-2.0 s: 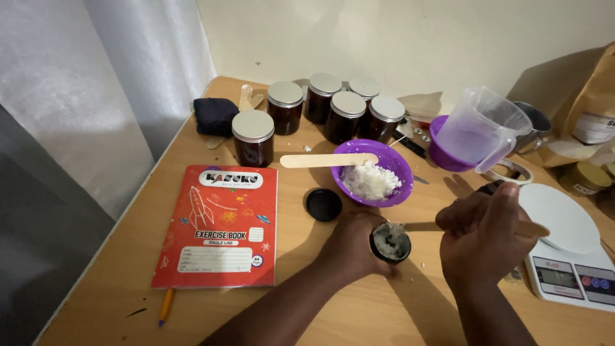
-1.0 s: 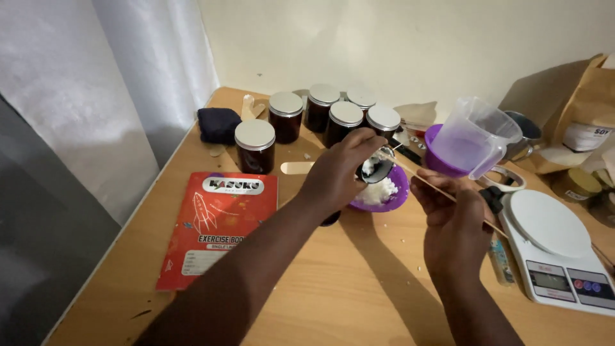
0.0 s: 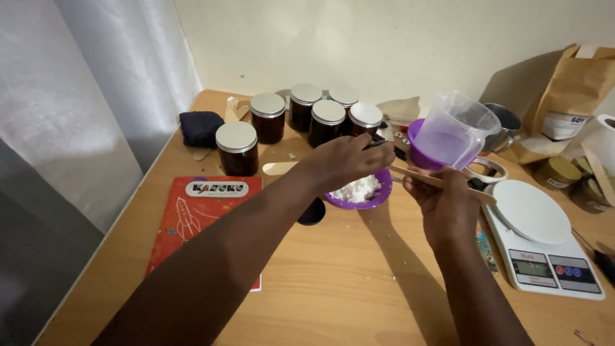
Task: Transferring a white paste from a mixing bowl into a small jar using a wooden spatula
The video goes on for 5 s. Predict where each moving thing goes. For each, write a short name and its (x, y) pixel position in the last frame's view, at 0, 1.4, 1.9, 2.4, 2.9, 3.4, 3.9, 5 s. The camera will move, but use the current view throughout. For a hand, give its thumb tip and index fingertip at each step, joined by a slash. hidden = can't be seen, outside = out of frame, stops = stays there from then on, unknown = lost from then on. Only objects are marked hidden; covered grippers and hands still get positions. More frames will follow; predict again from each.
small black jar: (376, 149) (348, 142) (359, 267) stops
wooden spatula: (437, 183) (428, 188) (419, 188) (416, 187) (422, 184) (408, 189) (431, 189) (426, 194)
wooden spatula: (286, 168) (286, 168) (286, 168) (286, 168) (301, 161) (326, 180) (314, 176) (316, 173)
left hand: (357, 153)/(382, 154) (341, 158)/(345, 119) (365, 303)/(348, 229) (306, 181)/(301, 198) (275, 161)/(285, 164) (310, 177)/(320, 174) (289, 175)/(298, 170) (290, 176)/(300, 170)
right hand: (439, 169)/(431, 174) (430, 166)/(410, 180) (423, 170)/(401, 178) (417, 170)/(403, 181) (421, 169)/(408, 177) (407, 172)/(394, 182) (441, 165)/(414, 178) (424, 180)/(438, 200)

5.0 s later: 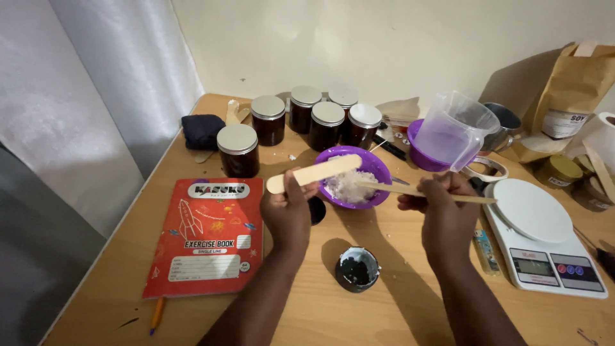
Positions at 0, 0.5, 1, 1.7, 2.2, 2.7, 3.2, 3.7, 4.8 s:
small black jar: (357, 269) (357, 269) (357, 269) (371, 251) (372, 246) (369, 241) (360, 237) (367, 240) (370, 253)
wooden spatula: (423, 193) (437, 183) (407, 217) (424, 223) (433, 227) (403, 251) (381, 268) (424, 216) (391, 218)
left hand: (289, 176)/(299, 171) (306, 176)/(309, 185) (343, 223)/(322, 229) (380, 282)/(362, 246) (381, 271)/(367, 245) (376, 264)/(359, 252) (374, 244)/(354, 247) (373, 266)/(362, 238) (372, 282)/(360, 259)
right hand: (421, 179)/(435, 199) (445, 164)/(460, 162) (430, 188)/(389, 200) (474, 185)/(441, 209) (449, 195)/(455, 240) (398, 229)/(382, 245) (362, 249)/(373, 261) (436, 188)/(447, 213) (403, 176)/(399, 210)

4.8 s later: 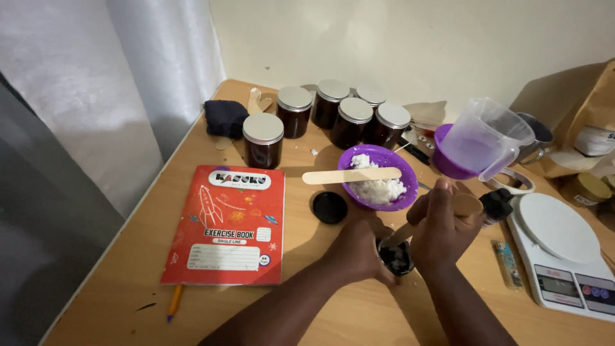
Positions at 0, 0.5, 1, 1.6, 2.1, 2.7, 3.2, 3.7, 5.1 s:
wooden spatula: (428, 223) (436, 229) (438, 225) (424, 212) (450, 229) (431, 223) (431, 225) (439, 266) (443, 255)
left hand: (395, 287)/(384, 262) (392, 288)/(398, 211) (390, 281)/(380, 259) (396, 288)/(395, 260) (395, 284)/(391, 237) (397, 282)/(386, 261) (405, 286)/(388, 261) (401, 269)/(377, 256) (388, 270)/(372, 252)
right hand: (445, 181)/(436, 216) (454, 186)/(442, 222) (452, 190)/(443, 228) (444, 184)/(433, 215) (472, 194)/(452, 219) (460, 188)/(439, 213) (462, 196)/(447, 216) (430, 242)/(409, 252) (441, 231)/(444, 256)

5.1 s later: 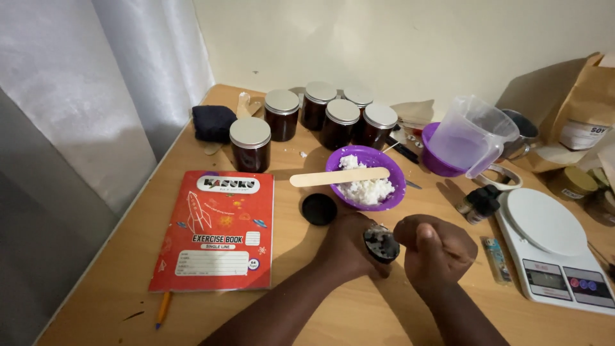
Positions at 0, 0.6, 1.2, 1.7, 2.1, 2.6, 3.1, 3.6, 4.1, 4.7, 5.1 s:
wooden spatula: (428, 252) (403, 233) (421, 218) (425, 220) (433, 236) (382, 290) (427, 234) (383, 270) (402, 261) (434, 224) (431, 228)
left hand: (378, 269)/(361, 251) (397, 268)/(375, 251) (385, 271)/(378, 249) (386, 285)/(383, 244) (384, 273)/(378, 248) (386, 249)/(366, 251) (390, 273)/(378, 251) (379, 255)/(368, 253) (382, 268)/(367, 249) (370, 276)/(383, 226) (381, 280)/(374, 259)
right hand: (424, 228)/(429, 253) (389, 205)/(399, 237) (434, 180)/(419, 210) (431, 183)/(439, 212) (439, 211)/(448, 250) (357, 273)/(380, 282) (437, 207)/(443, 231) (364, 243)/(382, 260) (386, 245)/(390, 256) (443, 197)/(450, 224) (448, 194)/(426, 214)

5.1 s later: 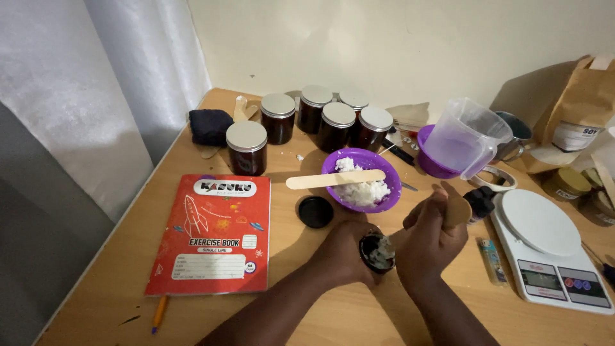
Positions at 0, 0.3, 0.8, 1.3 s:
wooden spatula: (425, 228) (403, 226) (409, 218) (423, 230)
left hand: (377, 280)/(370, 260) (376, 286)/(377, 249) (378, 287)/(382, 254) (380, 286)/(377, 229)
right hand: (440, 193)/(419, 214) (412, 187)/(404, 222) (415, 187)/(415, 218) (436, 199)/(415, 232)

